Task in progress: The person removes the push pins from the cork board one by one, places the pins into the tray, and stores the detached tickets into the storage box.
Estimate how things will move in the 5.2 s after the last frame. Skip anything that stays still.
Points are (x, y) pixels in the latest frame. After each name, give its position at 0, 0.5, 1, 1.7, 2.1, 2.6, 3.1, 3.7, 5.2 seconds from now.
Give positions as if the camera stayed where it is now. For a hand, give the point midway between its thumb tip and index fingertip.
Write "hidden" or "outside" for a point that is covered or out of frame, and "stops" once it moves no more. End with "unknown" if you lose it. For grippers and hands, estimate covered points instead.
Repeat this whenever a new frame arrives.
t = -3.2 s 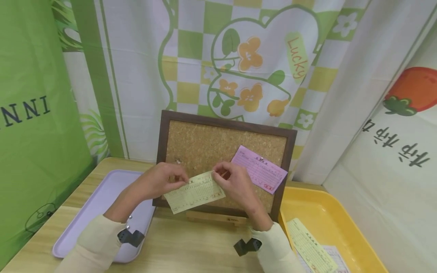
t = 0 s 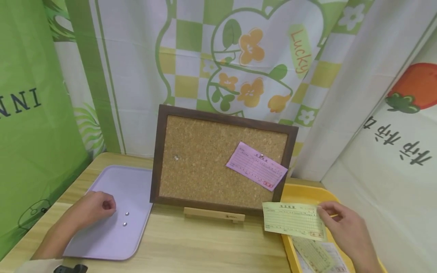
yellow paper ticket: (294, 221) (310, 223) (314, 226) (316, 230) (313, 251) stops
left hand: (119, 210) (119, 212) (118, 213) (119, 214) (133, 201) (168, 199) (201, 194) (229, 184) (250, 168)
right hand: (319, 206) (339, 210) (343, 215) (345, 220) (346, 224) (324, 211) (301, 197) (291, 183) (292, 167)

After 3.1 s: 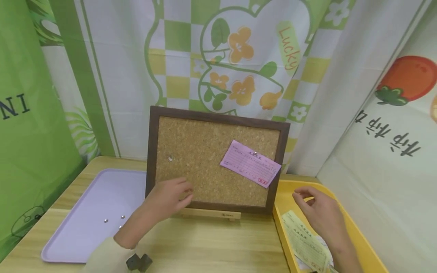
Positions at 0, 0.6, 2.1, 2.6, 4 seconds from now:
pink paper ticket: (251, 163) (251, 163) (255, 165) (258, 167) (261, 172)
left hand: (195, 193) (224, 183) (244, 166) (256, 155) (260, 156)
right hand: (295, 193) (284, 179) (285, 163) (285, 161) (286, 166)

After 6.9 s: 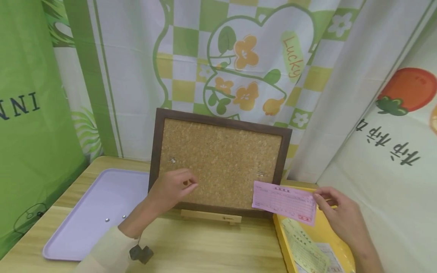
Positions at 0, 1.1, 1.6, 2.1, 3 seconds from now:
pink paper ticket: (285, 202) (304, 222) (311, 228) (312, 232) (310, 239)
left hand: (200, 184) (142, 187) (118, 196) (105, 205) (105, 210)
right hand: (315, 194) (336, 212) (341, 220) (341, 226) (337, 233)

